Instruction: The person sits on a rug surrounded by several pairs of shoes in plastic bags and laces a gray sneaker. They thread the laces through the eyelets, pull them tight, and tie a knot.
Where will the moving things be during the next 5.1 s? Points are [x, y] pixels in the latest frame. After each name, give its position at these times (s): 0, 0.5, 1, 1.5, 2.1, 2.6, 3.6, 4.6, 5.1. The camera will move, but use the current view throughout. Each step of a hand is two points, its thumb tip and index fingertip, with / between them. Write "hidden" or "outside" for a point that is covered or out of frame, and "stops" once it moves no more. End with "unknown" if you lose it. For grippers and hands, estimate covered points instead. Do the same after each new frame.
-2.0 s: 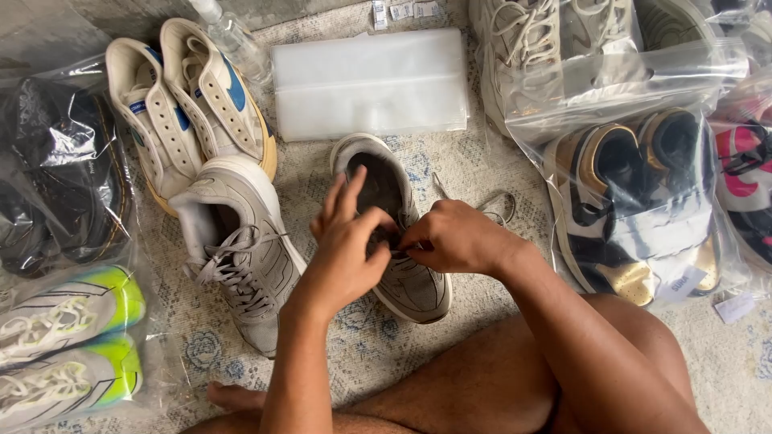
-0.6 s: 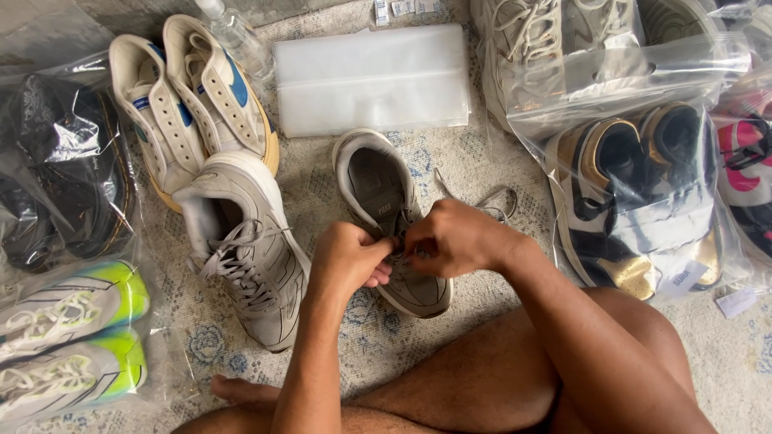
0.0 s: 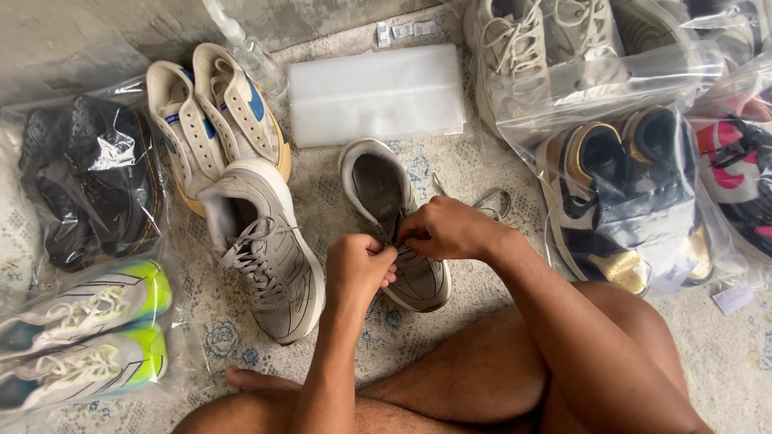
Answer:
gray shoelace: [402, 248] [397, 246] [397, 243] [394, 244] [395, 244] [395, 242] [401, 243] [412, 234] [393, 276]
left hand: [390, 254]/[391, 261] [387, 249]/[390, 251] [386, 243]/[388, 243] [381, 243]/[384, 246] [384, 247]/[383, 243] [380, 239]/[388, 243] [376, 236]/[360, 190] [399, 241]/[390, 229] [394, 234]/[391, 235]
right hand: [412, 241]/[407, 243] [408, 250]/[409, 252] [410, 241]/[408, 251] [411, 241]/[405, 246] [408, 244]/[404, 243] [395, 233]/[392, 230] [386, 226]/[418, 246] [396, 211]/[407, 215] [385, 220]/[397, 249]

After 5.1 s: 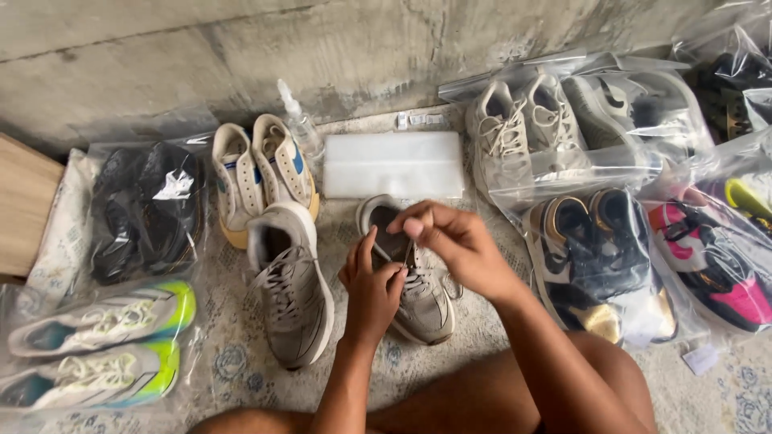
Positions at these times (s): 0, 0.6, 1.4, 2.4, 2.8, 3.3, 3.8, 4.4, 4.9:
gray sneaker: [408, 270] [398, 318] [401, 273] [410, 271] stops
gray shoelace: [413, 268] [350, 283] [410, 279] [414, 284] [418, 282] [420, 284] [420, 288] [414, 287] [414, 287]
left hand: [407, 268]/[404, 271] [382, 300]/[392, 295] [383, 279]/[377, 267] [404, 290]/[404, 286] [406, 283]/[404, 284] [406, 280]/[405, 286] [408, 311]/[406, 314] [402, 251]/[395, 250] [411, 241]/[402, 249]
right hand: [411, 226]/[416, 251] [213, 175]/[234, 227] [426, 282]/[425, 264] [422, 279]/[432, 281] [431, 276]/[441, 274] [437, 269]/[440, 272] [444, 289]/[447, 291] [422, 320]/[439, 267] [420, 321]/[435, 266]

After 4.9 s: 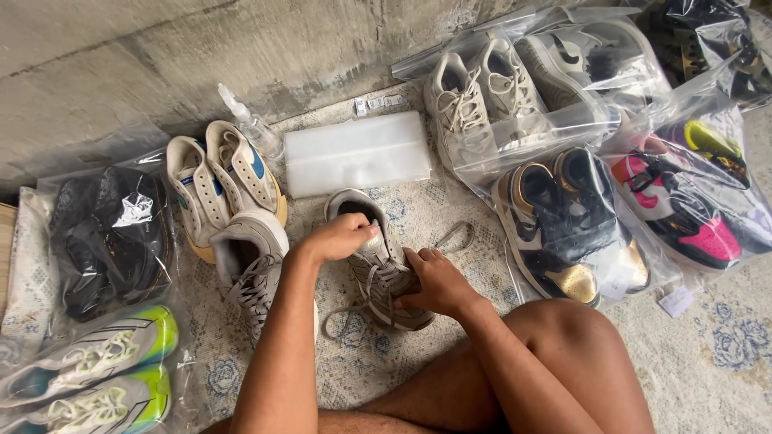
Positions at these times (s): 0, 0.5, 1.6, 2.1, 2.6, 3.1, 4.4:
left hand: [375, 231]/[370, 239] [373, 258]/[374, 244] [375, 253]/[373, 237] [373, 251]/[373, 232] [366, 242]/[367, 237] [372, 235]/[363, 210] [336, 241]/[357, 250]
right hand: [397, 309]/[407, 251] [397, 313]/[400, 244] [393, 260]/[403, 265] [399, 264]/[409, 272] [399, 262]/[405, 272] [400, 265]/[408, 273] [377, 229]/[377, 251]

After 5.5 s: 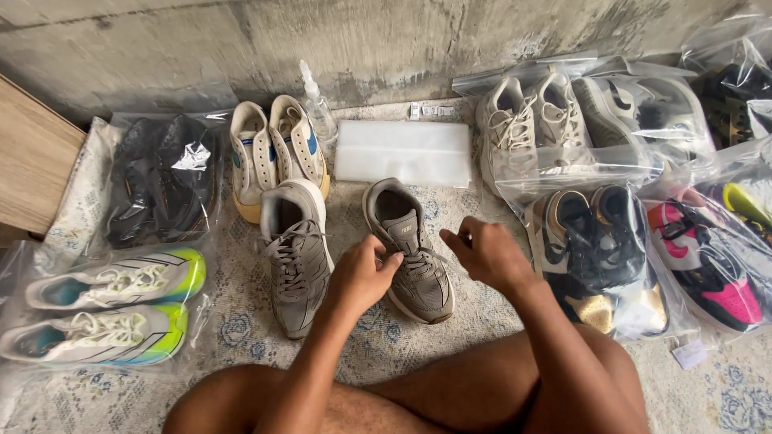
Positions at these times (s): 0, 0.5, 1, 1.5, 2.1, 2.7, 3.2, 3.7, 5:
left hand: [400, 259]/[382, 256] [410, 271]/[409, 268] [434, 319]/[422, 313] [397, 267]/[403, 251] [398, 269]/[405, 252] [396, 266]/[404, 246] [401, 262]/[407, 256] [403, 260]/[407, 256] [403, 256]/[398, 262]
right hand: [442, 241]/[462, 252] [426, 243]/[439, 250] [419, 267]/[415, 265] [417, 252]/[417, 256] [418, 249]/[422, 251] [419, 253]/[414, 254] [421, 258]/[413, 246] [423, 253]/[421, 253] [457, 267]/[452, 264]

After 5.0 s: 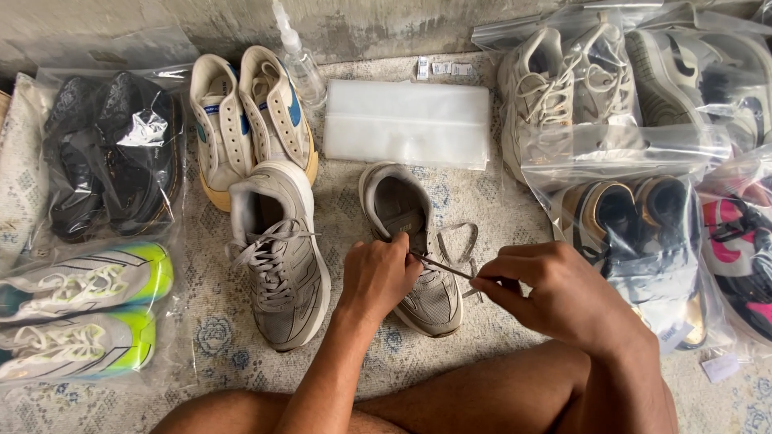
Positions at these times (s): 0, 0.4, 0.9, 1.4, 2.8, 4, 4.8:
gray sneaker: [414, 248] [413, 245] [413, 245] [414, 243] [414, 259] [428, 273] [421, 265]
gray shoelace: [444, 268] [447, 264] [454, 249] [452, 250] [453, 291] [476, 410] [482, 404]
left hand: [407, 252]/[401, 260] [402, 255]/[402, 262] [398, 272]/[406, 257] [399, 267]/[406, 260] [404, 275]/[412, 261] [425, 282]/[418, 276] [403, 280]/[409, 272]
right hand: [483, 292]/[477, 288] [492, 285]/[487, 280] [516, 242]/[514, 240] [511, 241]/[509, 242] [522, 338]/[526, 342] [591, 433]/outside outside

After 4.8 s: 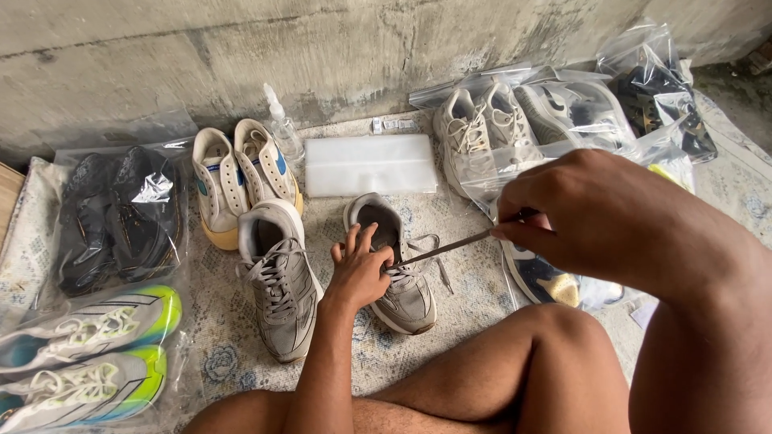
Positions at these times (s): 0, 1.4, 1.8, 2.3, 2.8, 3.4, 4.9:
gray shoelace: [434, 252] [439, 268] [438, 267] [441, 256] [436, 260] [437, 264] [423, 205]
left hand: [379, 278]/[383, 271] [387, 276]/[388, 269] [386, 275]/[387, 271] [387, 275]/[387, 267] [382, 278]/[388, 267] [369, 274]/[388, 268] [398, 277]/[388, 274]
right hand: [510, 238]/[512, 239] [527, 277]/[533, 282] [538, 279]/[547, 281] [568, 246]/[566, 244] [544, 236]/[558, 226] [534, 241]/[553, 242] [483, 195]/[490, 187]

